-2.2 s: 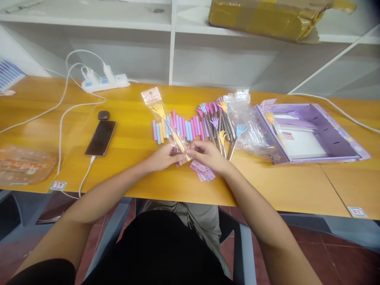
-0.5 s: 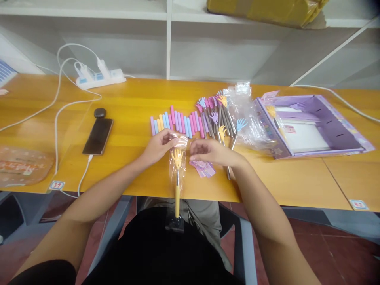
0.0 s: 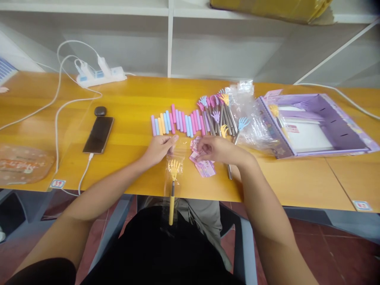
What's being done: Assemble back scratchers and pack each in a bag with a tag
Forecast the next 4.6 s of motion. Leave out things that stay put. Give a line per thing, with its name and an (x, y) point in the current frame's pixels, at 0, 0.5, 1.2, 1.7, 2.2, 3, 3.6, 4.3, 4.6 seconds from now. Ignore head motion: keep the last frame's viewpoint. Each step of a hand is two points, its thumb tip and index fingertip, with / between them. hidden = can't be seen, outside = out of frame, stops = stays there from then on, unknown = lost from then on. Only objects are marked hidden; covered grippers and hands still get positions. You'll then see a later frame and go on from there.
yellow back scratcher in clear bag: (173, 188) (173, 192) (173, 202) (175, 202) stops
pink paper tag: (195, 156) (195, 151) (196, 138) (187, 143) (186, 147) (184, 150) stops
left hand: (180, 136)/(171, 151) (185, 144)/(170, 152) (186, 145)/(179, 154) (185, 147)/(186, 148) (186, 150)/(184, 146) (186, 151)/(184, 145) (185, 147)/(183, 146) (185, 147)/(184, 143) (186, 150)/(181, 146)
right hand: (197, 161)/(200, 153) (197, 160)/(196, 147) (198, 140)/(204, 136) (189, 143)/(194, 141) (190, 146)/(189, 144) (190, 147)/(188, 143) (192, 144)/(189, 140) (190, 144)/(188, 143) (190, 145)/(188, 143)

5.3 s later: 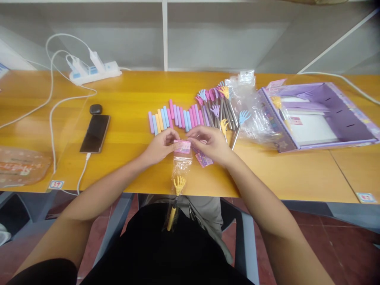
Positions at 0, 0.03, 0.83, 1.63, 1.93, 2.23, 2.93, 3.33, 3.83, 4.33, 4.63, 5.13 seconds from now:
yellow back scratcher in clear bag: (176, 199) (176, 199) (176, 198) (175, 199) (175, 198) (175, 198) (176, 198) (177, 198) (177, 198) (177, 200) (178, 202) (182, 205)
pink paper tag: (182, 146) (182, 146) (183, 145) (180, 150) (180, 149) (180, 148) (181, 150) (182, 149) (181, 149) (183, 155) (185, 160) (189, 165)
left hand: (185, 145)/(177, 140) (185, 145)/(178, 140) (182, 142)/(178, 136) (177, 134)/(175, 131) (177, 133)/(174, 131) (177, 133)/(173, 132) (180, 137)/(181, 137) (187, 158)/(185, 150) (187, 151)/(183, 153) (189, 161)/(188, 160) (187, 176)/(189, 167) (180, 211)/(186, 201)
right hand: (187, 139)/(186, 137) (187, 139)/(186, 137) (186, 140)/(185, 136) (187, 147)/(181, 145) (187, 145)/(181, 144) (189, 144)/(182, 144) (191, 137)/(185, 142) (190, 143)/(190, 151) (186, 147)/(181, 137) (186, 160)/(182, 150) (189, 164)/(178, 150) (192, 169)/(198, 160)

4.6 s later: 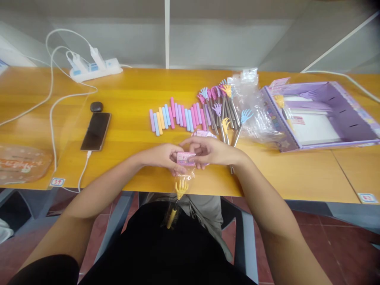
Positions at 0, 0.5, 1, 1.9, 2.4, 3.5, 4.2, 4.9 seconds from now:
yellow back scratcher in clear bag: (178, 200) (183, 204) (182, 161) (161, 124) (158, 123) (289, 118) (284, 112) (291, 113)
pink paper tag: (186, 158) (191, 163) (158, 110) (126, 99) (129, 105) (296, 75) (280, 83) (282, 83)
left hand: (188, 175)/(190, 166) (181, 210)/(187, 200) (184, 151)/(183, 147) (159, 111)/(159, 115) (159, 112)/(158, 116) (180, 135)/(189, 138) (179, 134)/(188, 139) (152, 121)/(148, 116)
right hand: (190, 163)/(179, 148) (193, 168)/(199, 159) (206, 173)/(186, 160) (191, 147)/(188, 138) (191, 143)/(191, 117) (309, 136)/(307, 140) (285, 122)/(292, 122) (235, 119)/(242, 126)

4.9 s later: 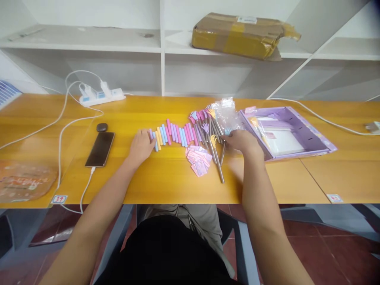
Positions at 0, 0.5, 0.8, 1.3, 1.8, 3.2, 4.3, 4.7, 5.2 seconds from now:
purple handle grip: (151, 137) (151, 137) (148, 135) (175, 143) (176, 144) (175, 146) (177, 150) stops
purple-claw telescopic back scratcher: (208, 139) (211, 139) (218, 140) (213, 131) (206, 136) (201, 138) (196, 144) (195, 145) (193, 147)
left hand: (153, 138)/(149, 134) (151, 142)/(150, 138) (147, 144)/(149, 145) (173, 146)/(173, 148) (173, 146)/(177, 144) (171, 149)/(175, 145) (175, 153)/(176, 153) stops
right hand: (222, 136)/(229, 141) (205, 134)/(210, 137) (214, 126)/(218, 133) (226, 119)/(224, 126) (218, 122)/(213, 131) (217, 126)/(203, 133) (205, 137)/(188, 137) (203, 140)/(186, 138) (201, 142)/(184, 139)

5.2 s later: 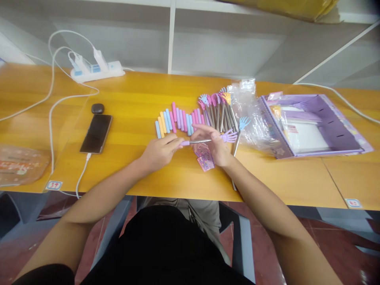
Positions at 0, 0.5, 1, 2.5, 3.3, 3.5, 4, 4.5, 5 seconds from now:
purple handle grip: (183, 143) (184, 144) (183, 138) (113, 148) (148, 153) (175, 158) (178, 167) (176, 169) (119, 144)
purple-claw telescopic back scratcher: (207, 140) (207, 141) (206, 135) (218, 161) (220, 159) (207, 161) (196, 167) (193, 170) (205, 154)
left hand: (181, 146)/(183, 145) (182, 147)/(184, 144) (182, 139)/(183, 141) (119, 150)/(113, 150) (147, 160)/(151, 152) (174, 165)/(174, 158) (179, 173)/(176, 166) (176, 175)/(174, 168) (117, 146)/(121, 143)
right hand: (212, 133)/(191, 127) (212, 132)/(189, 128) (215, 137)/(220, 112) (327, 177)/(311, 163) (283, 162)/(276, 160) (236, 160)/(224, 159) (207, 165)/(199, 167) (203, 162)/(197, 157) (289, 159)/(275, 158)

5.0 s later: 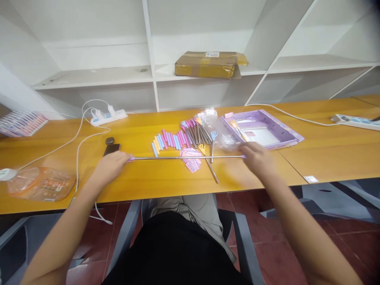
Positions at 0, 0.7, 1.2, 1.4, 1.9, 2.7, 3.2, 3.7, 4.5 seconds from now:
purple handle grip: (130, 159) (123, 165) (139, 167) (166, 169) (171, 174) (150, 164) (125, 168) (131, 168) (169, 151)
purple-claw telescopic back scratcher: (189, 158) (198, 162) (196, 163) (190, 167) (184, 172) (181, 163) (193, 166) (197, 165) (180, 139)
left hand: (129, 160)/(131, 159) (128, 167)/(122, 168) (142, 169)/(138, 168) (168, 171)/(163, 171) (172, 178)/(167, 178) (147, 164)/(145, 167) (124, 167)/(122, 172) (130, 168)/(128, 172) (173, 150)/(171, 155)
right hand: (246, 153)/(238, 154) (270, 154)/(270, 150) (247, 157)/(242, 157) (207, 161)/(204, 167) (191, 163)/(192, 167) (211, 159)/(210, 162) (260, 163)/(252, 162) (261, 165)/(255, 161) (215, 129)/(212, 126)

